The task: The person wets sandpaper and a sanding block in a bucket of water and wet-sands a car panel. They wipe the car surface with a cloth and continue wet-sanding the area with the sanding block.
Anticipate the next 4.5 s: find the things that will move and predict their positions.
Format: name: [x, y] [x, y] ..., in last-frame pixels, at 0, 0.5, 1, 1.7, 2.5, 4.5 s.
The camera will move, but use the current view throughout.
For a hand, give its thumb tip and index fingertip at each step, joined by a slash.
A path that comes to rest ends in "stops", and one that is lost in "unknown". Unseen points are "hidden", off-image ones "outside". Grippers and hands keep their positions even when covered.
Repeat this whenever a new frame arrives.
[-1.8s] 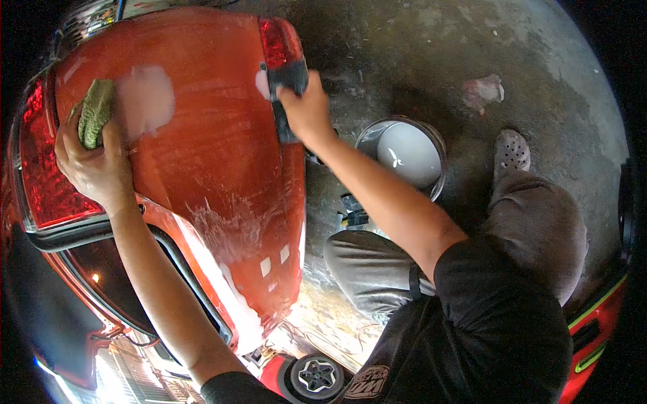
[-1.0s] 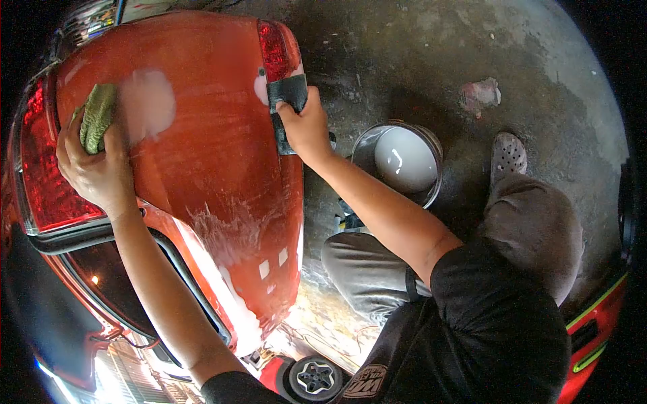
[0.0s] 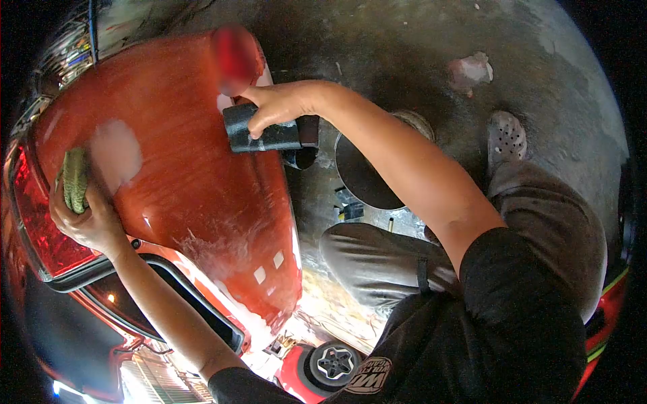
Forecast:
large dark sandpaper sheet: [265, 130] [273, 160] [265, 140] [271, 149] [272, 168] hidden
right hand: [255, 140]/[239, 84] [260, 165]/[240, 107] [247, 144]/[236, 90] [262, 155]/[243, 96] [284, 173]/[245, 125] unknown

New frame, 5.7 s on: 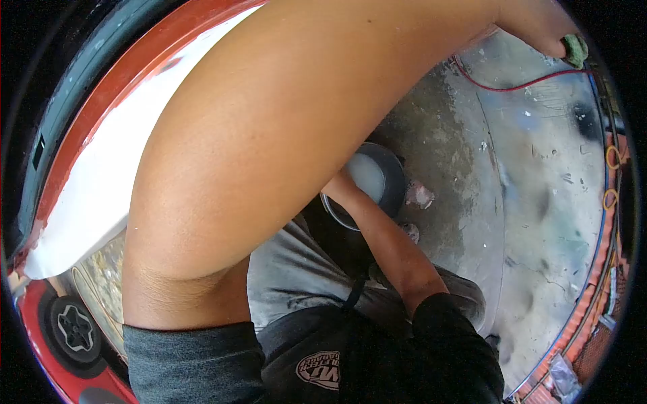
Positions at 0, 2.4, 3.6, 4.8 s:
green cloth: [574, 49] hidden [558, 29] [553, 22]
small black and yellow sanding pad: hidden [398, 150] [479, 58] [450, 77]
right hand: [308, 165]/[303, 155] [413, 147]/[416, 148] [468, 54]/[467, 58] [460, 80]/[434, 70]

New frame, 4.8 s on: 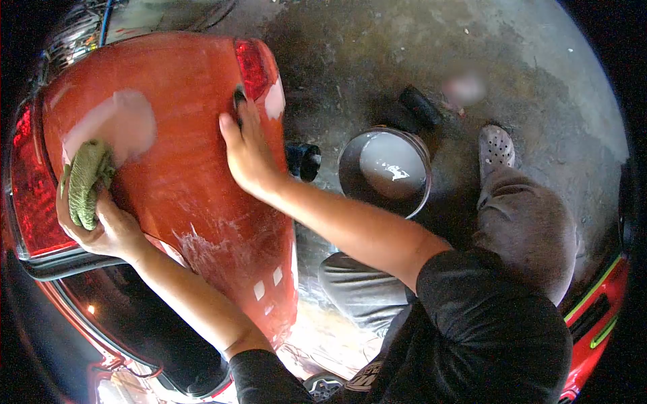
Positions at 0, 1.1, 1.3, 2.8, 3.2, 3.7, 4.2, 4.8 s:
green cloth: [87, 182] [87, 181] [88, 181] [87, 180] [88, 179] [88, 181] [96, 177] [364, 179]
large dark sandpaper sheet: [418, 107] [418, 107] [418, 107] [418, 107] [418, 107] [418, 107] [409, 99] [345, 92]
small black and yellow sanding pad: [240, 102] [233, 144] [219, 109] [233, 176] [208, 84] [312, 151] [408, 148] [408, 148]
left hand: [93, 183]/[66, 181] [91, 180]/[67, 179] [92, 180]/[67, 180] [91, 182]/[65, 180] [89, 182]/[65, 180] [90, 189]/[66, 184] [97, 178]/[64, 181] [358, 188]/[355, 166]
right hand: [226, 116]/[243, 104] [228, 177]/[236, 127] [210, 139]/[225, 96] [214, 180]/[229, 131] [195, 92]/[218, 61] [305, 167]/[307, 159] [413, 107]/[424, 92] [364, 87]/[360, 70]

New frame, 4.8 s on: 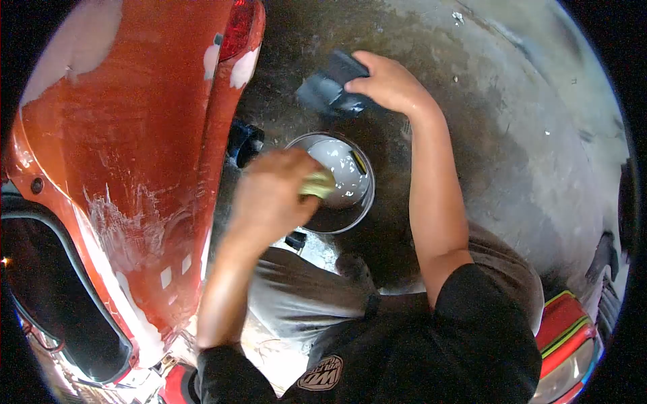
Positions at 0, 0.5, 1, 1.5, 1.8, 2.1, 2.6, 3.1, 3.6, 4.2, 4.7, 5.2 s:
green cloth: [317, 184] [318, 199] [319, 210] [319, 210] [319, 210] [319, 210] [319, 210] [328, 210] [336, 210] [341, 209] [348, 194] hidden
large dark sandpaper sheet: [330, 87] [310, 124] [292, 158] [273, 140] [293, 147] [289, 146] [278, 148] [323, 90] [316, 59] [326, 46] [332, 49] [89, 100]
dark rectangular sanding block: [346, 69] [323, 102] [302, 137] [367, 105] [316, 144] [310, 147] [296, 145] [335, 89] [318, 64] [322, 54] [329, 54] [166, 65]
left hand: [306, 192]/[311, 167] [355, 202]/[355, 194] [277, 155]/[277, 151] [269, 136]/[282, 128] [281, 142]/[298, 128] [286, 145]/[297, 129] [284, 141]/[287, 131] [346, 185]/[338, 171] [335, 198]/[334, 187] [359, 205]/[354, 186] [347, 200]/[345, 178] unknown
right hand: [348, 90]/[350, 73] [323, 168]/[325, 166] [307, 154]/[314, 127] [348, 109]/[356, 89] [307, 142]/[313, 106] [305, 144]/[306, 111] [304, 147]/[306, 114] [317, 93]/[340, 70] [308, 54]/[313, 53] [318, 35]/[326, 37] [318, 50]/[331, 43] [162, 87]/[176, 34]

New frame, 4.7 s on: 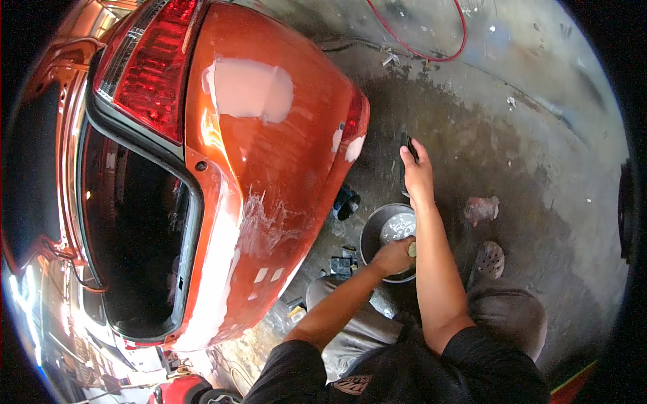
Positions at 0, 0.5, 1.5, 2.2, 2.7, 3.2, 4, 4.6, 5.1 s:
green cloth: [412, 249] [201, 84] [141, 55] [139, 57] [144, 54] [154, 65] [165, 68] hidden hidden
large dark sandpaper sheet: [409, 147] [327, 142] [206, 95] [213, 96] [207, 72] [233, 88] [250, 87] [210, 78] [260, 88]
dark rectangular sanding block: [409, 148] [327, 142] [206, 95] [213, 96] [207, 72] [233, 88] [250, 87] [210, 78] [260, 88]
left hand: [412, 257]/[413, 241] [210, 95]/[202, 62] [152, 61]/[138, 44] [152, 61]/[137, 44] [151, 59]/[136, 44] [162, 65]/[144, 44] [168, 59]/[153, 32] stops
right hand: [403, 146]/[411, 140] [325, 153]/[333, 126] [208, 108]/[200, 82] [217, 108]/[210, 83] [215, 91]/[204, 66] [244, 107]/[218, 91] [264, 96]/[233, 97] [237, 87]/[207, 88] [271, 97]/[241, 93]

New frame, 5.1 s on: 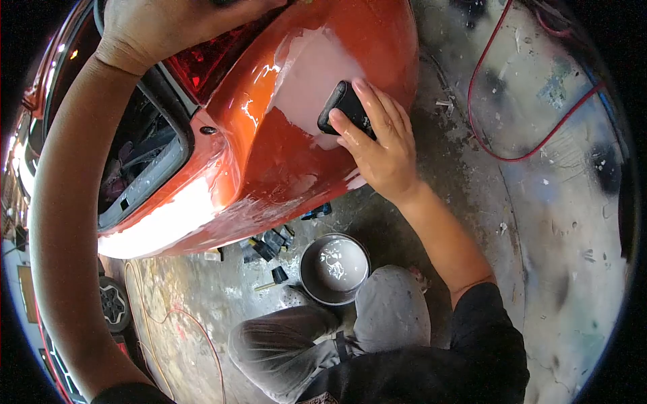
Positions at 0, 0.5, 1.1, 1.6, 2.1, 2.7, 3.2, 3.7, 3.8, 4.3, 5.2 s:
green cloth: hidden outside outside outside outside outside outside hidden hidden hidden [239, 2]
large dark sandpaper sheet: [345, 110] [322, 58] [355, 107] [357, 75] [335, 9] [310, 86] [288, 89] [317, 131] [276, 79] [309, 73] [343, 117]
dark rectangular sanding block: [345, 110] [322, 58] [355, 107] [357, 75] [335, 9] [310, 86] [288, 89] [317, 131] [276, 79] [309, 73] [343, 117]
right hand: [345, 126]/[321, 102] [322, 96]/[301, 70] [334, 126]/[323, 100] [341, 102]/[328, 76] [333, 48]/[319, 19] [310, 116]/[281, 99] [305, 129]/[273, 112] [320, 148]/[288, 134] [298, 122]/[264, 107] [308, 116]/[290, 93] [324, 139]/[315, 115]

